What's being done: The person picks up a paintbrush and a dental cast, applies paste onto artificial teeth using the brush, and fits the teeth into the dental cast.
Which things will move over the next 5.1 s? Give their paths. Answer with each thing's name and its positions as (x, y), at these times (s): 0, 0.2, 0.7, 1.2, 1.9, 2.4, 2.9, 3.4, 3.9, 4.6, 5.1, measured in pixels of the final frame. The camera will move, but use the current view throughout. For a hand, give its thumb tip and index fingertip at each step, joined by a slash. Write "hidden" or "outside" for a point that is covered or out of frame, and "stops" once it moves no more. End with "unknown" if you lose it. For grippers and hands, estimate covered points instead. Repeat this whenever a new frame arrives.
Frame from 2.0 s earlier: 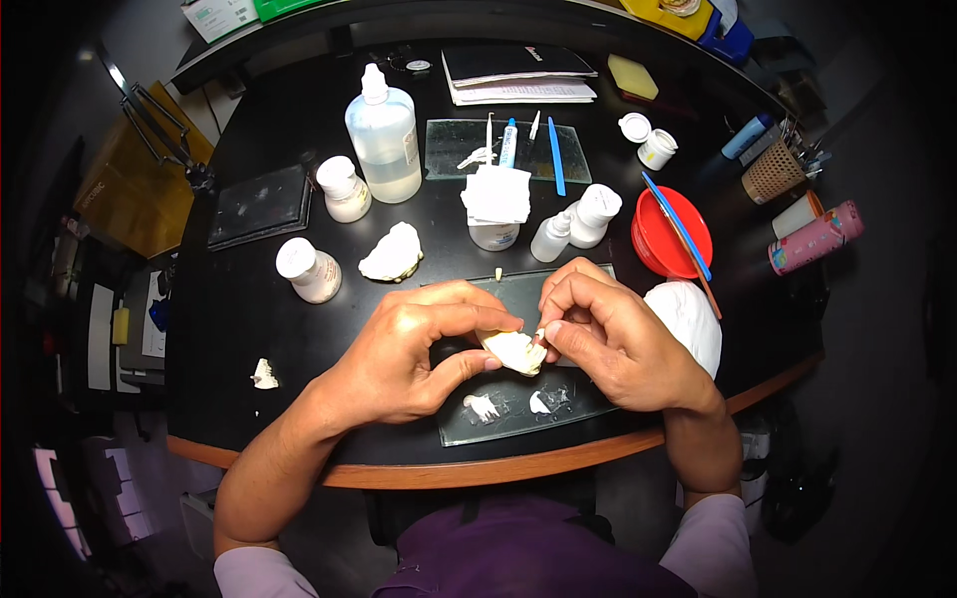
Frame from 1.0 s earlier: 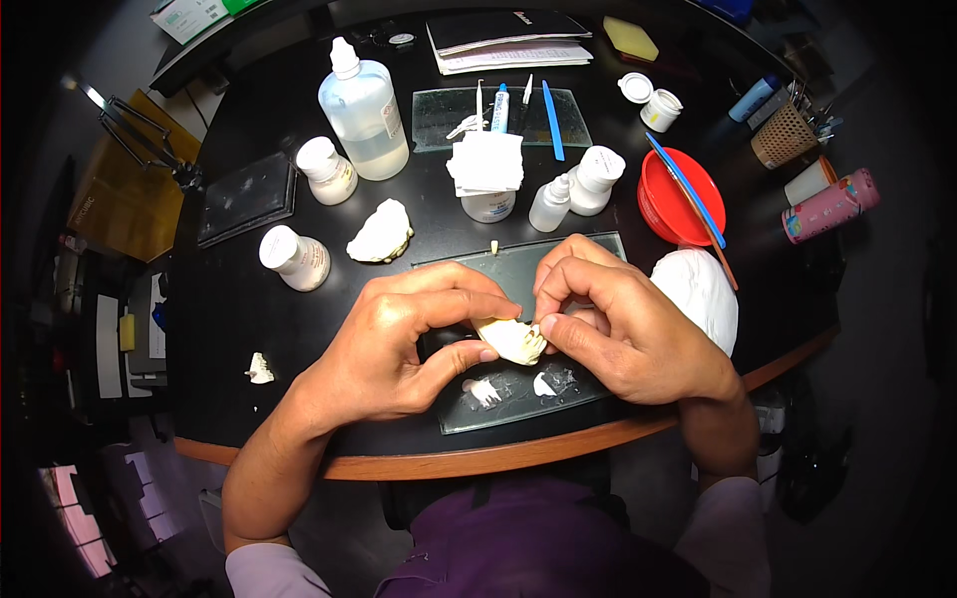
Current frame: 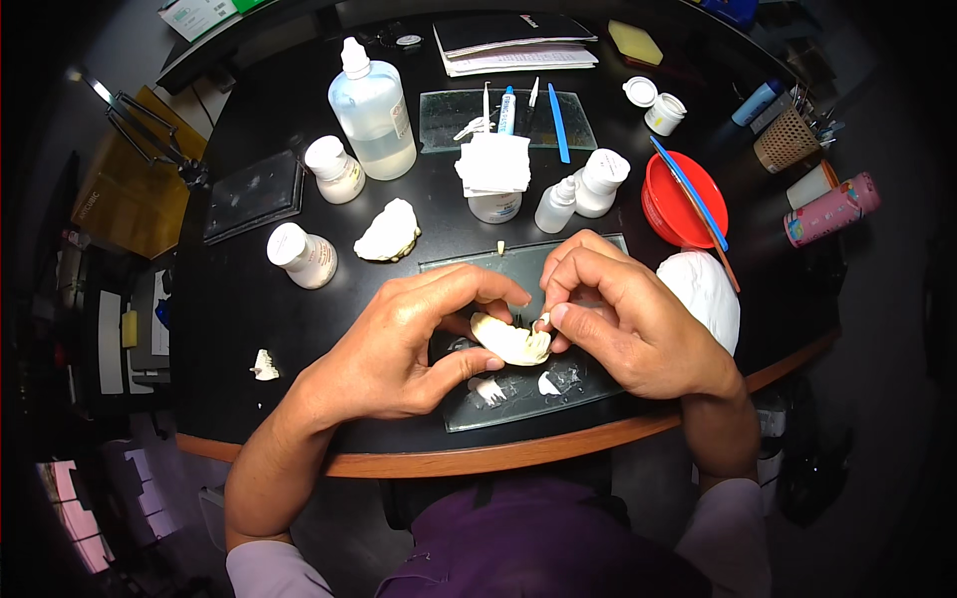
cream horseshoe-shaped dental cast: (511, 344) (513, 343) (512, 345) (512, 345) (512, 345) (502, 318) (518, 294) (517, 295) (503, 323) stops
right hand: (552, 314)/(552, 313) (548, 323)/(550, 317) (549, 330)/(551, 323) (549, 336)/(550, 325) (562, 336)/(549, 320) (531, 364)/(550, 237) (541, 318)/(577, 184) (541, 311)/(563, 186) (523, 335)/(531, 213) stops

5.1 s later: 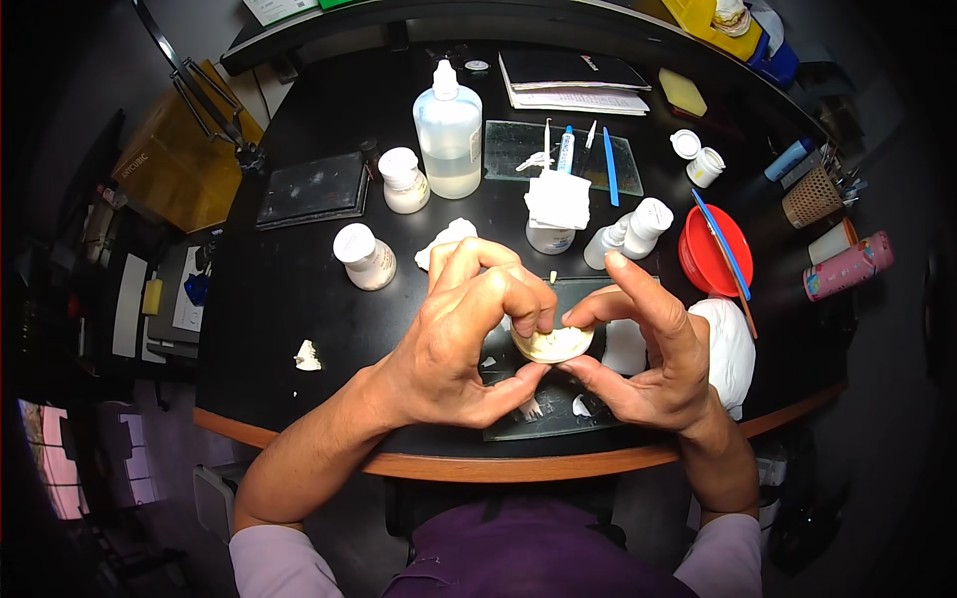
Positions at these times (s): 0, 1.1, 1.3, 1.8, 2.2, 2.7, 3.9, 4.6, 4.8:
cream horseshoe-shaped dental cast: (555, 347) (550, 332) (546, 326) (548, 315) (552, 309) (542, 299) (550, 310) stops
paintbrush with brown wooden handle: (734, 286) (734, 286) (734, 286) (728, 266) (726, 255) (723, 290) (651, 408) (647, 416) (648, 416)
left hand: (528, 362)/(528, 330) (562, 364)/(566, 297) (542, 358)/(546, 297) (540, 353)/(542, 282) (526, 343)/(539, 274) (541, 337)/(531, 290) (531, 328)/(551, 242) (532, 330)/(562, 250) (533, 332)/(562, 251)
right hand: (564, 362)/(597, 256) (592, 349)/(632, 261) (641, 323)/(663, 241) (717, 265)/(732, 258) (728, 263)/(736, 260) (727, 296)/(720, 259) (604, 369)/(601, 357) (597, 368)/(596, 370) (598, 368)/(599, 368)

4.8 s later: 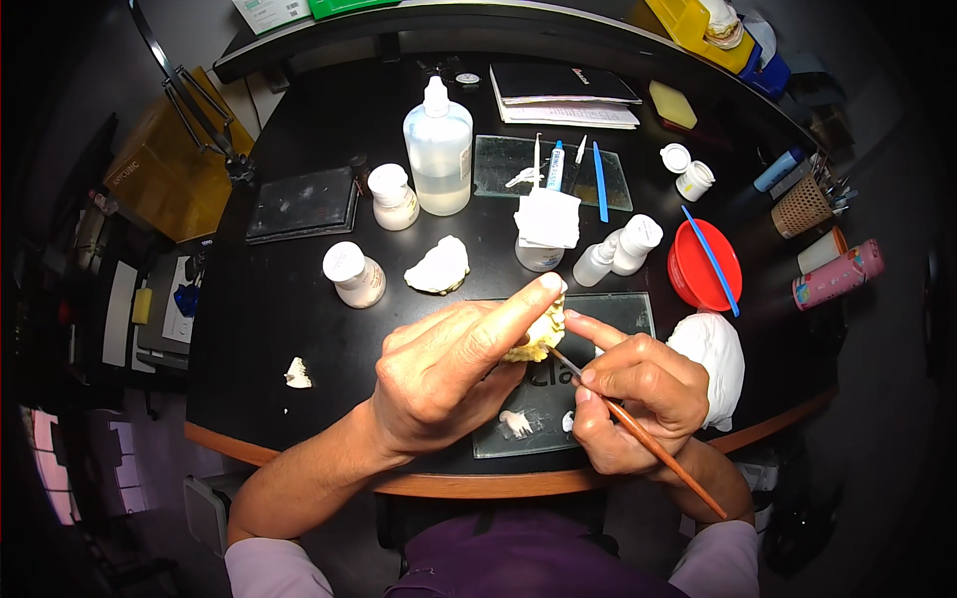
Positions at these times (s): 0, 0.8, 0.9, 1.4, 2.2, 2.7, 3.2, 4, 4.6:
cream horseshoe-shaped dental cast: (540, 336) (540, 339) (543, 341) (546, 344) (557, 353) (550, 352) (528, 326) (528, 335) (552, 338)
paintbrush with brown wooden handle: (637, 432) (650, 427) (658, 422) (631, 394) (621, 398) (623, 397) (685, 395) (564, 332) (686, 421)
left hand: (522, 351)/(551, 274) (523, 352)/(545, 271) (525, 354)/(544, 272) (526, 363)/(546, 283) (543, 360)/(561, 308) (541, 366)/(554, 296) (525, 345)/(505, 233) (534, 356)/(474, 207) (545, 374)/(522, 242)
right hand: (586, 386)/(587, 387) (603, 389)/(601, 380) (610, 384)/(607, 368) (569, 368)/(596, 332) (566, 368)/(598, 339) (566, 369)/(602, 341) (606, 331)/(623, 309) (572, 349)/(573, 315) (630, 376)/(631, 361)

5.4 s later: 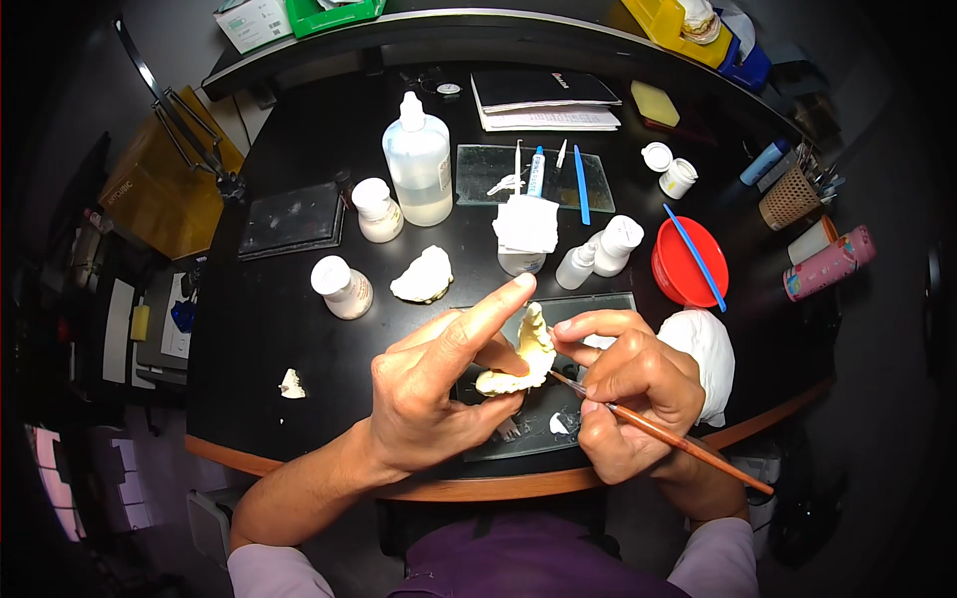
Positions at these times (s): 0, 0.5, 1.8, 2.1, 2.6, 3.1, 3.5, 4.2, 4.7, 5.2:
cream horseshoe-shaped dental cast: (529, 362) (528, 368) (539, 367) (541, 360) (531, 398) (528, 402) (525, 402) (541, 391) (530, 363) (521, 349)
paintbrush with brown wooden handle: (659, 432) (646, 439) (638, 396) (639, 397) (628, 408) (623, 410) (622, 412) (636, 420) (647, 409) (642, 431)
left hand: (517, 378)/(528, 274) (522, 382)/(542, 287) (522, 389)/(519, 298) (534, 389)/(486, 318) (534, 424)/(501, 372) (532, 430)/(501, 380) (531, 423)/(494, 379) (533, 433)/(543, 323) (530, 395)/(533, 281) (496, 374)/(510, 256)
right hand: (589, 394)/(591, 389) (578, 395)/(589, 398) (538, 409)/(587, 350) (546, 391)/(589, 354) (539, 419)/(580, 381) (535, 426)/(573, 384) (535, 427)/(574, 385) (550, 412)/(588, 386) (580, 411)/(588, 355) (586, 392)/(584, 383)

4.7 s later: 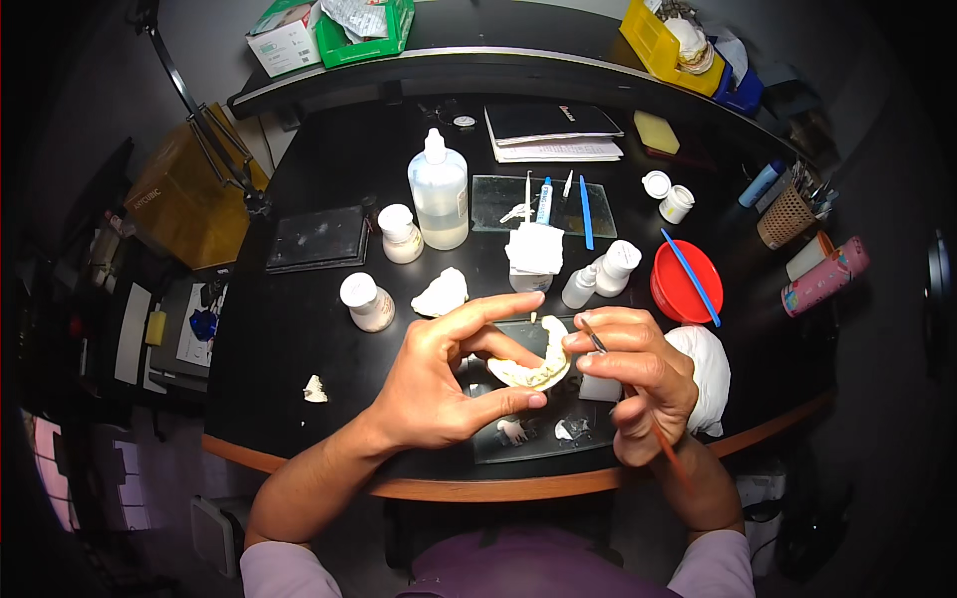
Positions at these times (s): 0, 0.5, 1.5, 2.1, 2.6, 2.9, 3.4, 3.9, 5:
cream horseshoe-shaped dental cast: (537, 369) (529, 356) (528, 338) (528, 338) (539, 372) (534, 370) (534, 370) (522, 355) (535, 340)
paintbrush with brown wooden handle: (640, 407) (638, 430) (621, 444) (621, 445) (627, 446) (627, 447) (629, 446) (717, 370) (766, 431)
left hand: (536, 400)/(540, 297) (506, 382)/(519, 274) (506, 381)/(538, 304) (503, 383)/(540, 308) (502, 388)/(537, 304) (503, 388)/(532, 290) (503, 388)/(532, 287) (514, 382)/(499, 256) (527, 385)/(535, 284)
right hand: (580, 408)/(587, 359) (587, 396)/(585, 387) (566, 401)/(583, 411) (566, 404)/(581, 411) (575, 413)/(586, 415) (575, 411)/(584, 414) (576, 409)/(583, 412) (669, 313)/(685, 310) (741, 390)/(743, 388)

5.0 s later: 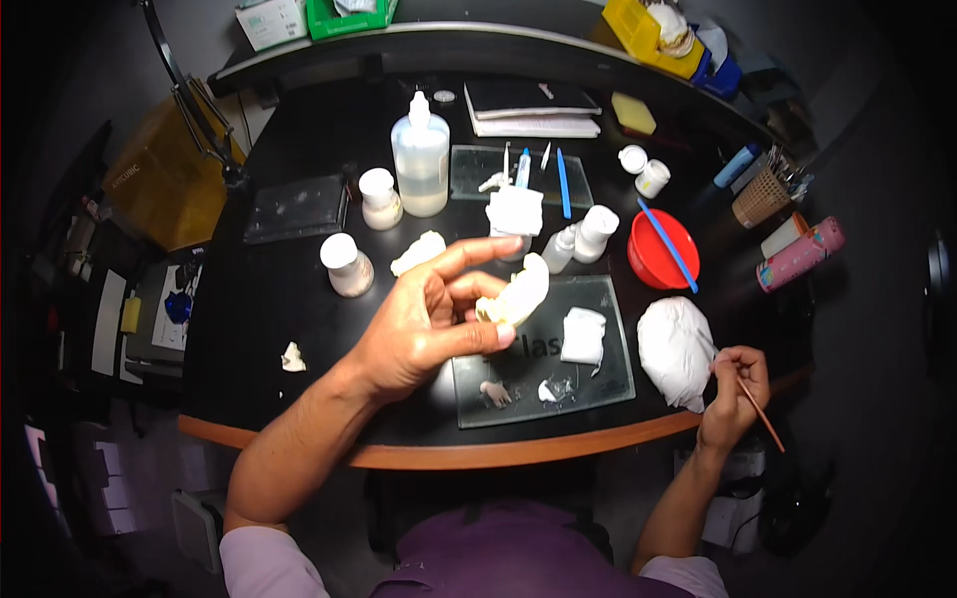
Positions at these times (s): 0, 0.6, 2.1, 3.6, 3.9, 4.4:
cream horseshoe-shaped dental cast: (517, 298) (488, 263) (522, 316) (524, 338) stops
paintbrush with brown wooden handle: (748, 396) (588, 458) (630, 413) (594, 417) stops
left hand: (511, 341)/(516, 244) (488, 298)/(468, 211) (517, 353)/(516, 254) (520, 372)/(518, 264) stops
right hand: (721, 356)/(722, 354) (546, 433)/(552, 427) (601, 403)/(607, 377) (557, 388)/(566, 372) (556, 386)/(564, 373) (550, 387)/(558, 376)

